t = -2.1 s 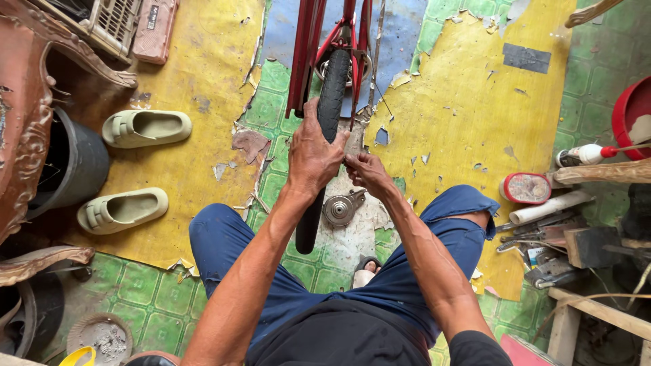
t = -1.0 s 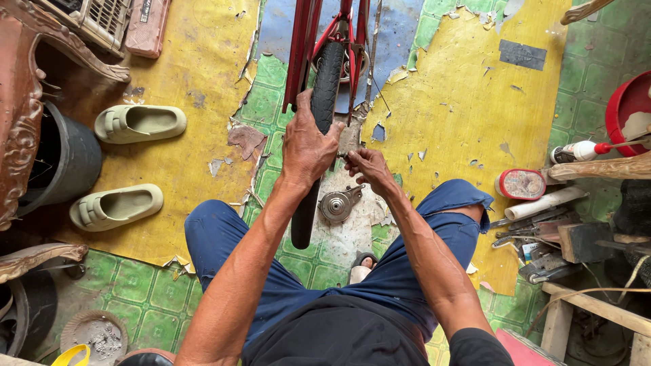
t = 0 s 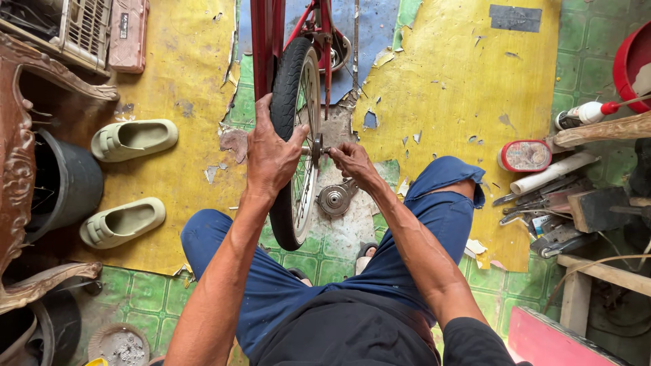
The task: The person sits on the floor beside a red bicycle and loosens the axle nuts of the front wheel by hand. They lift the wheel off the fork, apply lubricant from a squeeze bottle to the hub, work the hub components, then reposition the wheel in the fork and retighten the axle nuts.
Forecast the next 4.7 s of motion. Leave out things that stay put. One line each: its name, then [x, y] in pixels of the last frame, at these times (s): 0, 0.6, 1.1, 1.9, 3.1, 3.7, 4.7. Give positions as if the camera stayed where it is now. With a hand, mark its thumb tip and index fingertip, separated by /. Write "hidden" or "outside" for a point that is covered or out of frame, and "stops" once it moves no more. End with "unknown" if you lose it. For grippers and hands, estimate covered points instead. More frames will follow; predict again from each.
bicycle wheel with black and white tire: [298, 146] [314, 166] [340, 154] [364, 150] [321, 158] [312, 156] [330, 164]
left hand: [305, 126]/[271, 95] [300, 157]/[287, 146] [304, 148]/[309, 142] [321, 160]/[319, 159] [304, 178]/[304, 145] [298, 167]/[297, 151] [353, 164]/[319, 126]
right hand: [327, 143]/[329, 156] [346, 164]/[351, 177] [366, 150]/[370, 162] [387, 152]/[384, 151] [358, 163]/[359, 164] [355, 173]/[357, 165] [358, 186]/[367, 187]

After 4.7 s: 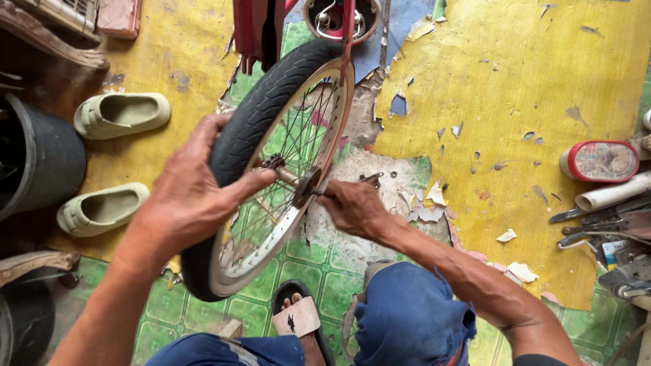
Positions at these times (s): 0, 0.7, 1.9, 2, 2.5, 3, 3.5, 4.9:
bicycle wheel with black and white tire: [272, 172] [294, 195] [288, 188] [284, 187] [284, 186] [284, 184] [282, 184] [312, 191]
left hand: [280, 178]/[240, 118] [312, 210]/[267, 148] [301, 196]/[257, 140] [298, 196]/[257, 141] [294, 196]/[251, 138] [296, 194]/[255, 135] [293, 197]/[258, 141] [310, 184]/[239, 134]
right hand: [321, 199]/[334, 201] [343, 210]/[347, 207] [345, 209]/[356, 202] [340, 190]/[349, 200] [337, 196]/[340, 208] [339, 201]/[346, 201] [334, 202]/[341, 198] [382, 228]/[402, 250]

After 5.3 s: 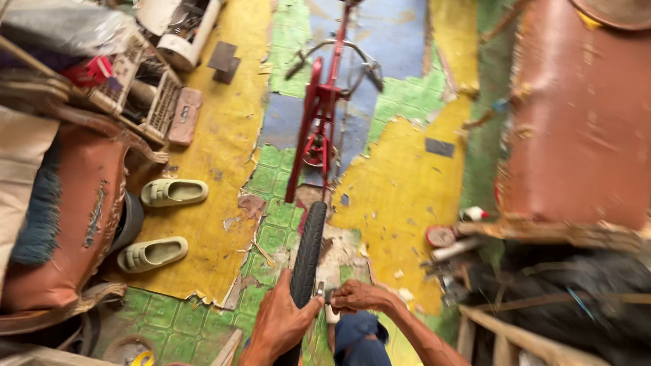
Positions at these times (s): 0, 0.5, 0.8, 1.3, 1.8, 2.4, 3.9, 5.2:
bicycle wheel with black and white tire: [305, 285] [352, 302] [457, 201] [620, 96] [613, 6] outside outside outside
left hand: [319, 298]/[292, 275] [332, 301]/[302, 262] [435, 205]/[405, 191] [514, 98]/[496, 89] [518, 8]/[504, 11] outside outside outside
right hand: [332, 302]/[345, 312] [412, 302]/[414, 315] [509, 214]/[501, 218] outside outside outside outside outside

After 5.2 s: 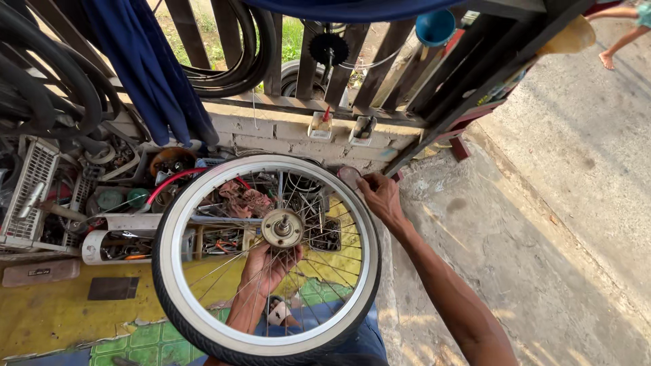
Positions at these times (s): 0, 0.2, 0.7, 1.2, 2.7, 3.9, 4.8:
bicycle wheel with black and white tire: [270, 254] [260, 241] [277, 229] [282, 229] [317, 202] [340, 204] [342, 206]
squeeze bottle with red nozzle: [323, 123] [323, 123] [323, 123] [320, 123] [390, 172] [401, 174] [401, 174]
left hand: [271, 236]/[289, 231] [262, 228]/[277, 222] [277, 220]/[290, 214] [281, 221]/[290, 214] [311, 190]/[326, 185] [333, 203]/[347, 194] [336, 195]/[352, 191]
right hand: [359, 178]/[362, 180] [353, 161]/[358, 158] [320, 123]/[328, 108] [320, 126]/[326, 110] [392, 175]/[376, 160] [405, 176]/[389, 165] [407, 179]/[391, 165]

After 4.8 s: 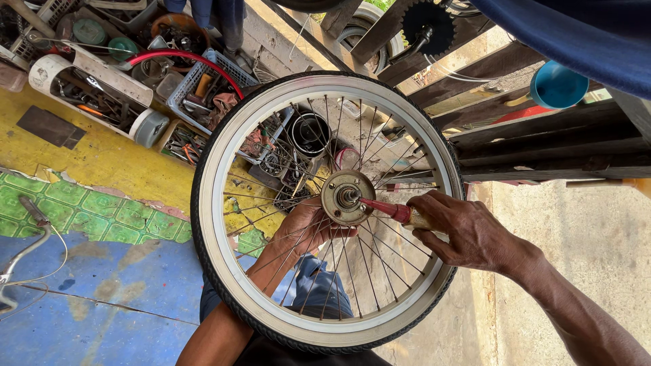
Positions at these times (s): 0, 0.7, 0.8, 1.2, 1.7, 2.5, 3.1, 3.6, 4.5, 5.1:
bicycle wheel with black and white tire: [330, 208] [330, 211] [330, 211] [332, 210] [332, 211] [332, 216] [332, 217] [279, 213] [224, 206] [222, 211]
squeeze bottle with red nozzle: [412, 216] [413, 217] [413, 217] [415, 216] [415, 214] [416, 218] [417, 218] [456, 188] [431, 173] [368, 99]
left hand: [331, 193]/[349, 199] [331, 196]/[350, 200] [332, 195]/[350, 201] [332, 193]/[352, 199] [329, 196]/[348, 201] [330, 203]/[350, 205] [329, 203]/[349, 206] [281, 198]/[302, 197] [235, 193]/[261, 191] [225, 200]/[246, 194]
right hand: [416, 233]/[409, 205] [420, 234]/[412, 204] [421, 234]/[412, 205] [423, 233]/[414, 202] [425, 231]/[413, 201] [424, 233]/[414, 200] [423, 235]/[414, 202] [448, 206]/[459, 174] [422, 183]/[435, 167] [364, 99]/[372, 88]

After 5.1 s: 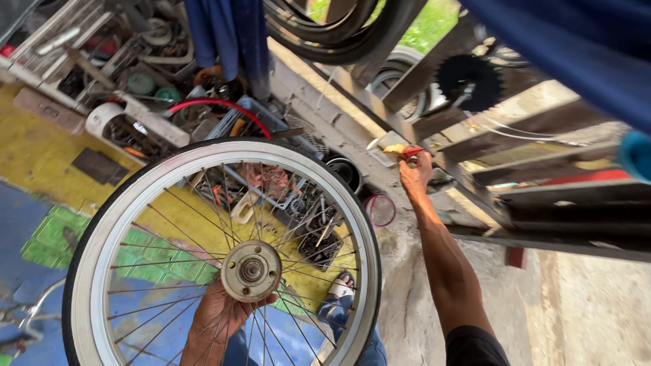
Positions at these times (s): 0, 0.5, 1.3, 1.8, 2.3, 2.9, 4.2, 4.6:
bicycle wheel with black and white tire: [226, 280] [244, 281] [257, 299] [254, 320] [255, 315] [261, 310] stops
squeeze bottle with red nozzle: [403, 153] [390, 149] hidden hidden hidden hidden [353, 247] [353, 247]
left hand: [231, 268]/[256, 260] [244, 264]/[266, 256] [280, 261]/[307, 259] [283, 275]/[309, 271] [284, 274]/[307, 272] [287, 272]/[313, 269] stops
right hand: [399, 153]/[408, 141] [388, 151]/[396, 141] [336, 333]/[314, 310] outside/[328, 360] [337, 356]/[336, 342] [340, 361]/[338, 339] [320, 348]/[348, 344] [329, 346]/[342, 333]

